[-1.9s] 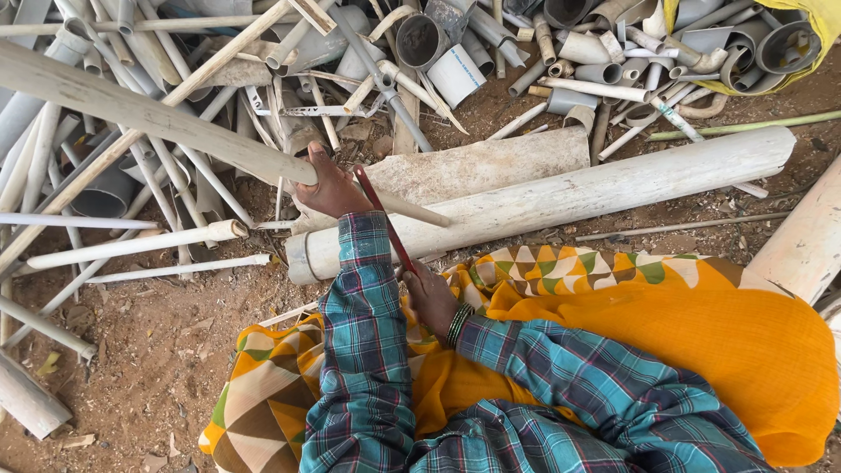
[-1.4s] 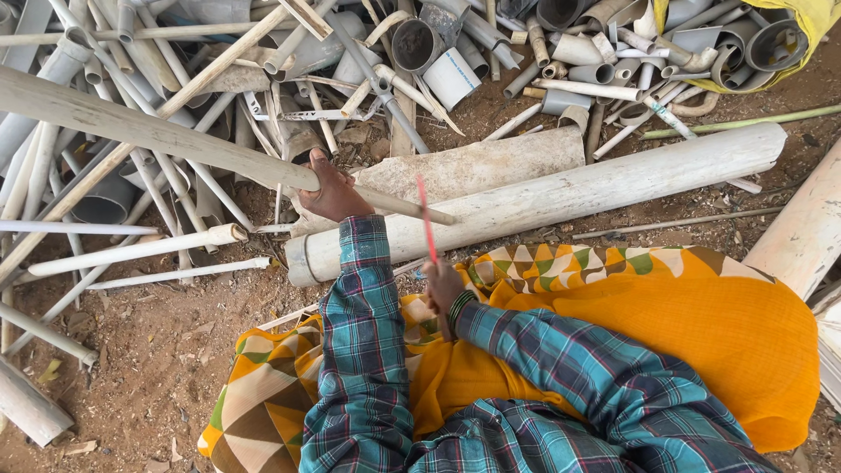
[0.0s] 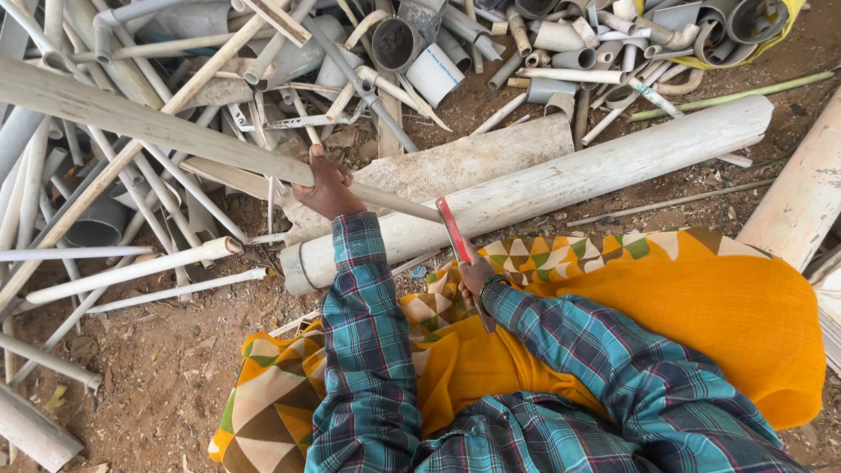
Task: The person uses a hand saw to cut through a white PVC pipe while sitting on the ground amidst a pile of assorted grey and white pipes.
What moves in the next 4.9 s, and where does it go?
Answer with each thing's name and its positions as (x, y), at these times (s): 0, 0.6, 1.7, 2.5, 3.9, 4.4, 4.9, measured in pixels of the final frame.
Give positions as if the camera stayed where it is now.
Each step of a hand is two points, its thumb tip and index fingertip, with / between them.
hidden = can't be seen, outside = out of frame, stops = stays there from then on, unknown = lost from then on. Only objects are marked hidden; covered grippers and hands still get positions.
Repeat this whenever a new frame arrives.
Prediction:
long off-white PVC pipe: (217, 147) (227, 147) (164, 105) (153, 85) (142, 118) (191, 196) (197, 186)
red hand saw blade: (459, 247) (421, 225) (435, 233) (426, 227) (443, 243) (418, 239) (422, 236)
left hand: (316, 146)/(323, 159) (335, 150)/(334, 166) (334, 148)/(339, 158) (319, 143)/(322, 153) (305, 146)/(314, 160) (276, 174)/(272, 186) (291, 166)/(289, 183)
right hand: (459, 263)/(462, 237) (429, 258)/(437, 221) (434, 256)/(442, 220) (430, 255)/(434, 213) (447, 268)/(447, 225) (417, 263)/(424, 218) (421, 257)/(433, 219)

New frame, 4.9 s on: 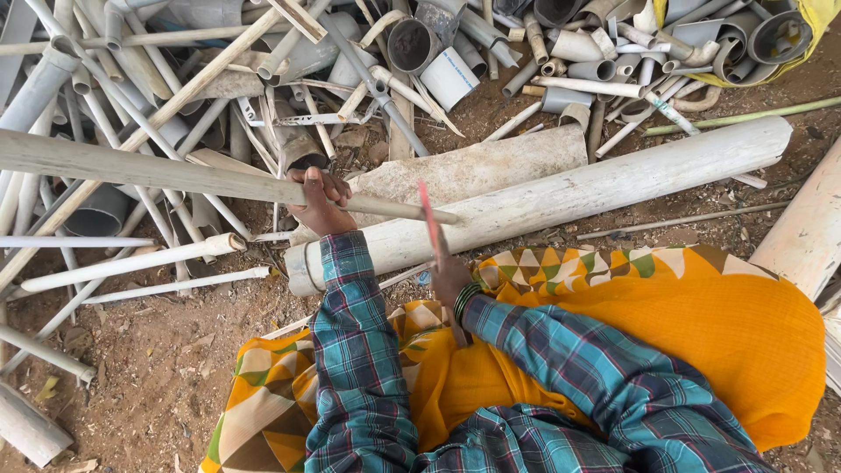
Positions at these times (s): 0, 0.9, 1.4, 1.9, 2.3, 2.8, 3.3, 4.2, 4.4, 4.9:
long off-white PVC pipe: (217, 181) (226, 180) (223, 187) (222, 186) (207, 179) (213, 208) (221, 187) (196, 209) stops
red hand saw blade: (435, 240) (421, 240) (404, 235) (399, 240) (429, 254) (433, 242) (424, 245) (434, 238) (381, 235) (419, 235)
left hand: (311, 165)/(308, 182) (317, 162)/(320, 177) (315, 176)/(310, 190) (304, 172)/(304, 188) (319, 170)/(321, 186) (271, 183)/(279, 194) (278, 164)/(291, 183) (273, 182)/(283, 200) (271, 180)/(281, 196) (267, 181)/(278, 193)
right hand: (433, 261)/(446, 224) (430, 272)/(434, 231) (418, 258)/(411, 227) (412, 268)/(408, 233) (437, 272)/(441, 248) (433, 254)/(439, 225) (422, 261)/(427, 226) (431, 253)/(436, 220) (397, 260)/(400, 219) (418, 253)/(424, 220)

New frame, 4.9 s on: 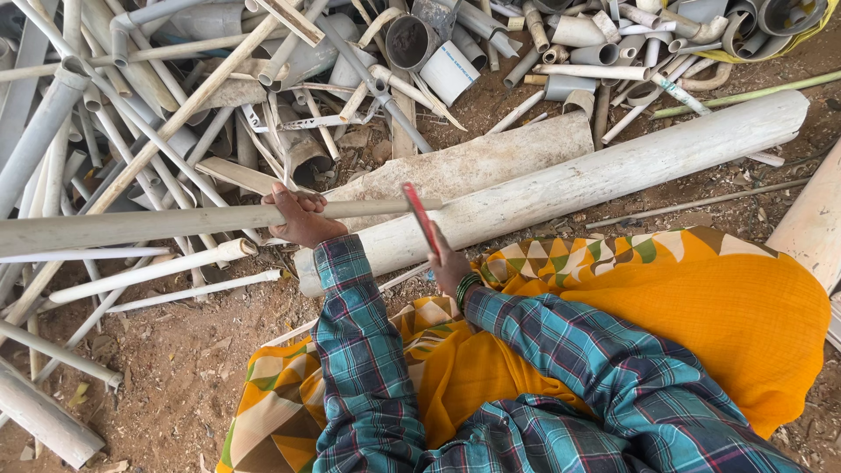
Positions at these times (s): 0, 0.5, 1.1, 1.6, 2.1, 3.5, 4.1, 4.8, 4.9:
long off-white PVC pipe: (210, 219) (208, 222) (210, 218) (208, 215) (212, 215) (247, 222) (250, 217) (182, 200) (130, 191)
red hand saw blade: (428, 234) (451, 234) (389, 230) (395, 229) (421, 231) (440, 235) (425, 235) (432, 223) (459, 232)
left hand: (275, 189)/(286, 199) (278, 190)/(285, 200) (287, 185)/(300, 202) (285, 184)/(299, 202) (284, 182)/(297, 201) (267, 189)/(277, 199) (276, 184)/(286, 195) (303, 176)/(301, 181) (302, 169)/(305, 174)
right hand: (427, 251)/(432, 218) (444, 248)/(452, 214) (412, 259)/(411, 221) (415, 258)/(414, 221) (424, 250)/(428, 214) (441, 254)/(451, 220) (424, 258)/(430, 220) (433, 250)/(441, 219) (452, 241)/(459, 206)

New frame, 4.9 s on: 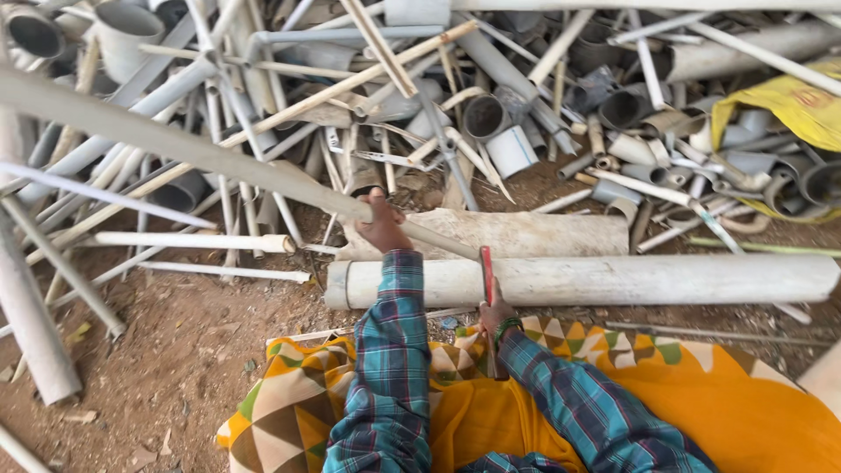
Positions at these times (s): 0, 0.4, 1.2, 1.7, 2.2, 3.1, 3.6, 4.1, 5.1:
long off-white PVC pipe: (230, 163) (210, 145) (271, 163) (267, 179) (249, 159) (264, 165) (269, 156) (275, 161) (276, 177)
red hand saw blade: (489, 292) (475, 278) (469, 264) (478, 265) (505, 275) (479, 263) (493, 274) (492, 282) (480, 278)
right hand: (480, 299)/(496, 268) (471, 294)/(486, 259) (469, 291)/(482, 251) (478, 289)/(490, 252) (500, 291)/(511, 259) (481, 286)/(491, 249) (489, 290)/(504, 258) (484, 292)/(499, 263) (476, 293)/(491, 260)

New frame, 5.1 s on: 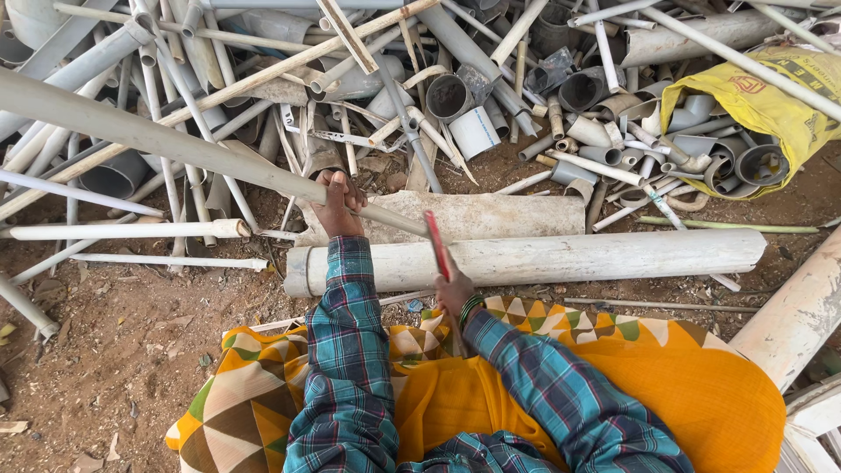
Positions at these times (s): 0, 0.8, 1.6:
red hand saw blade: (442, 263) (440, 280) (449, 289)
left hand: (338, 170)/(338, 186) (305, 172)/(313, 180) (316, 172)/(325, 181)
right hand: (438, 277)/(451, 244) (430, 289)/(445, 256) (439, 295)/(451, 264)

